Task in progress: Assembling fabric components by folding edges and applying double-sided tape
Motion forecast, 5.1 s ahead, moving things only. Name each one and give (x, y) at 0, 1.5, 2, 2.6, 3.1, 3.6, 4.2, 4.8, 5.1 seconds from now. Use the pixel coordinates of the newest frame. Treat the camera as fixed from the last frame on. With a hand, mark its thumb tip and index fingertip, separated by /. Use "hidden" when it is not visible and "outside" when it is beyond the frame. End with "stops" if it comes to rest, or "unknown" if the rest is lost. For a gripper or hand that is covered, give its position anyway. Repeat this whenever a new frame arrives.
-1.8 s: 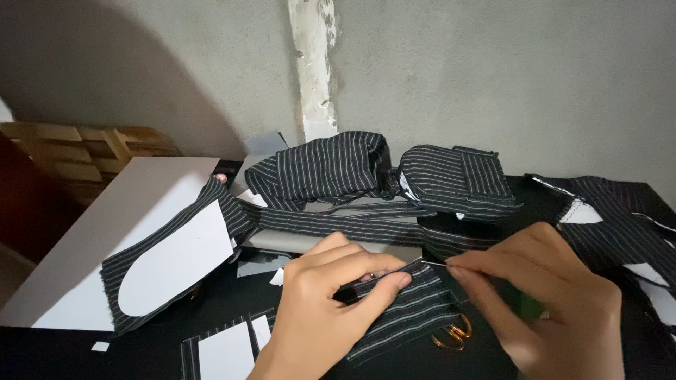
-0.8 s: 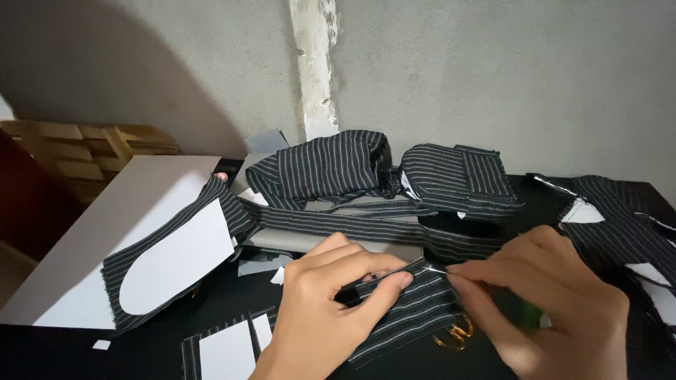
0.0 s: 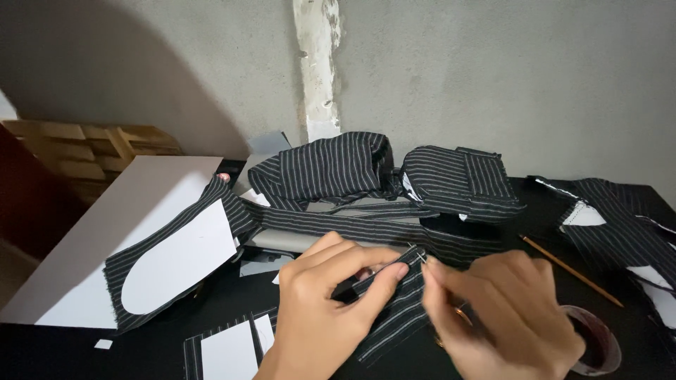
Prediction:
small pinstriped fabric panel with white backing: (396, 309) (401, 320) (402, 315) (399, 319) (393, 328) (392, 326) (398, 325) (400, 327) (392, 316)
sewing needle with dark thread: (421, 256) (438, 272) (429, 271) (434, 274) (418, 273) (415, 266) (417, 262) (426, 267) hidden
left hand: (402, 260)/(400, 263) (412, 277)/(415, 276) (407, 273)/(406, 275) (411, 276)/(409, 278) (406, 277)/(408, 276) (404, 269)/(402, 273) (404, 267)/(404, 267) (412, 275)/(410, 281) (401, 264)/(396, 273)
right hand: (431, 250)/(435, 278) (453, 266)/(440, 263) (441, 263)/(434, 276) (449, 271)/(438, 265) (429, 270)/(419, 266) (425, 266)/(414, 269) (426, 263)/(415, 256) (442, 268)/(446, 236) (485, 240)/(460, 224)

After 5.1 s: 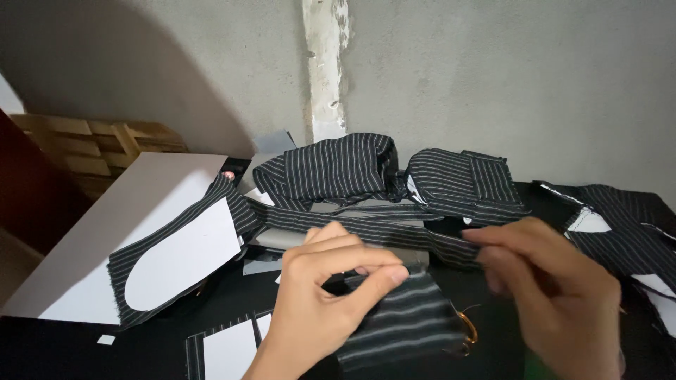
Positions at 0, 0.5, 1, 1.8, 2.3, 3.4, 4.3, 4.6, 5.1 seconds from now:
small pinstriped fabric panel with white backing: (396, 320) (391, 299) (389, 295) (394, 301) (400, 301) (409, 302) (411, 315) (411, 326) (409, 332)
sewing needle with dark thread: hidden hidden hidden (430, 275) (430, 276) (432, 277) (438, 269) (435, 278) (450, 274)
left hand: (406, 268)/(400, 277) (398, 254)/(396, 260) (397, 249)/(394, 258) (403, 255)/(401, 261) (405, 255)/(405, 265) (408, 257)/(405, 272) (415, 266)/(416, 259) (422, 278)/(417, 281) (418, 279)/(418, 283)
right hand: (491, 245)/(466, 229) (478, 279)/(452, 268) (441, 288)/(427, 271) (440, 285)/(433, 311) (441, 289)/(437, 310) (441, 287)/(432, 313) (457, 274)/(440, 279) (450, 283)/(437, 275) (446, 273)/(435, 275)

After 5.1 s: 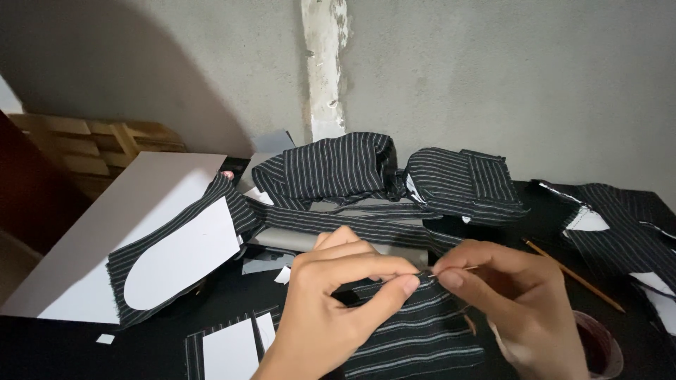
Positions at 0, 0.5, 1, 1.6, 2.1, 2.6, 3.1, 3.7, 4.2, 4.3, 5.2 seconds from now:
small pinstriped fabric panel with white backing: (409, 329) (406, 332) (397, 339) (407, 333) (410, 334) (413, 327) (410, 324) (399, 297) (419, 306) (431, 318) (442, 320)
sewing needle with dark thread: (449, 272) (445, 269) (429, 290) (440, 274) hidden hidden hidden (365, 360) hidden hidden hidden
left hand: (417, 277)/(418, 281) (413, 278)/(409, 282) (415, 288)/(414, 289) (415, 280)/(410, 284) (421, 282)/(416, 281) (420, 278)/(421, 271) (421, 273)/(424, 271) (405, 251)/(404, 256) (414, 260)/(415, 266) (425, 270)/(425, 255) (420, 275)/(439, 255)
right hand: (445, 271)/(434, 274) (446, 263)/(430, 274) (438, 283)/(431, 284) (458, 265)/(447, 272) (440, 273)/(438, 284) (457, 260)/(443, 257) (418, 278)/(421, 270) (428, 340)/(398, 368) (556, 217)/(541, 228) (543, 214)/(531, 211) (547, 240)/(540, 231)

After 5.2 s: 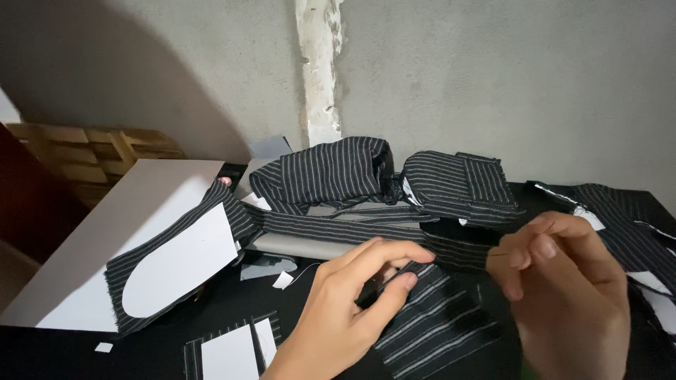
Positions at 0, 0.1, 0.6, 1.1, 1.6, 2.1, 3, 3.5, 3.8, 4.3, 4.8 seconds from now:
small pinstriped fabric panel with white backing: (435, 321) (435, 318) (425, 305) (421, 303) (418, 315) (426, 318) (437, 311) (434, 297) (424, 302) (416, 299) (421, 286)
sewing needle with dark thread: hidden hidden hidden hidden hidden (461, 229) (494, 216) (449, 247) (421, 266) (414, 276) (419, 278)
left hand: (413, 277)/(431, 257) (415, 277)/(426, 254) (416, 278)/(410, 271) (409, 271)/(403, 271) (412, 269)/(411, 266) (419, 277)/(425, 266) (417, 274)/(422, 265) (403, 260)/(406, 256) (399, 261)/(403, 265) (400, 266)/(401, 267) (405, 271)/(408, 271)
right hand: (536, 241)/(529, 232) (541, 241)/(532, 233) (531, 247)/(521, 238) (474, 253)/(461, 257) (455, 250)/(443, 246) (472, 241)/(462, 229) (500, 224)/(493, 212) (499, 225)/(490, 214) (435, 271)/(430, 282) (425, 285)/(422, 306) (429, 289)/(433, 319)

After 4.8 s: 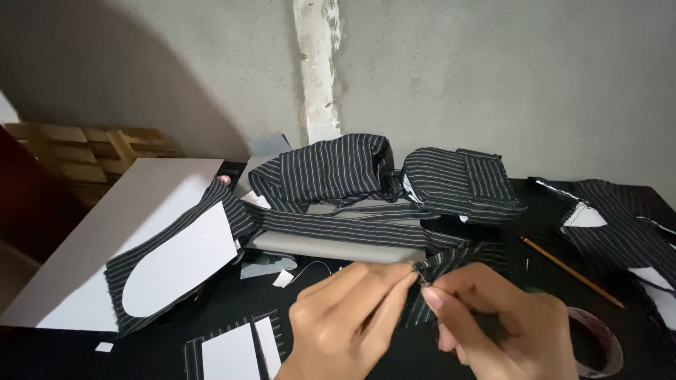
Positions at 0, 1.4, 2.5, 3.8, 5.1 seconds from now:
small pinstriped fabric panel with white backing: (425, 287) (430, 267) (423, 263) (447, 335) (393, 284)
sewing needle with dark thread: (421, 279) (421, 275) (414, 276) (482, 197) hidden
left hand: (408, 273)/(411, 272) (411, 265)/(406, 267) (397, 260)/(399, 257) (433, 283)/(432, 293) (383, 226)/(428, 239)
right hand: (432, 290)/(436, 320) (432, 287)/(434, 322) (418, 302)/(409, 295) (482, 201)/(495, 231) (430, 260)/(421, 265)

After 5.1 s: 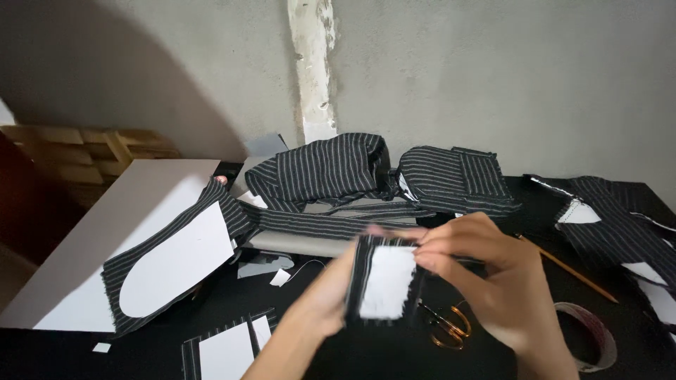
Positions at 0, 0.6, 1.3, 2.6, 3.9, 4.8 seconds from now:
small pinstriped fabric panel with white backing: (387, 281) (384, 269) (384, 266) (377, 268) (378, 261) (368, 268)
sewing needle with dark thread: hidden (398, 274) (411, 272) (424, 250) (407, 265) (409, 262)
left hand: (377, 224)/(422, 237) (392, 249)/(392, 235) (387, 256)/(390, 259) (396, 266)/(392, 261) (382, 253)/(387, 257) (382, 257)/(387, 256)
right hand: (421, 256)/(413, 262) (412, 274)/(409, 282) (414, 279)/(404, 282) (441, 265)/(428, 265) (420, 277)/(422, 283) (424, 273)/(420, 270)

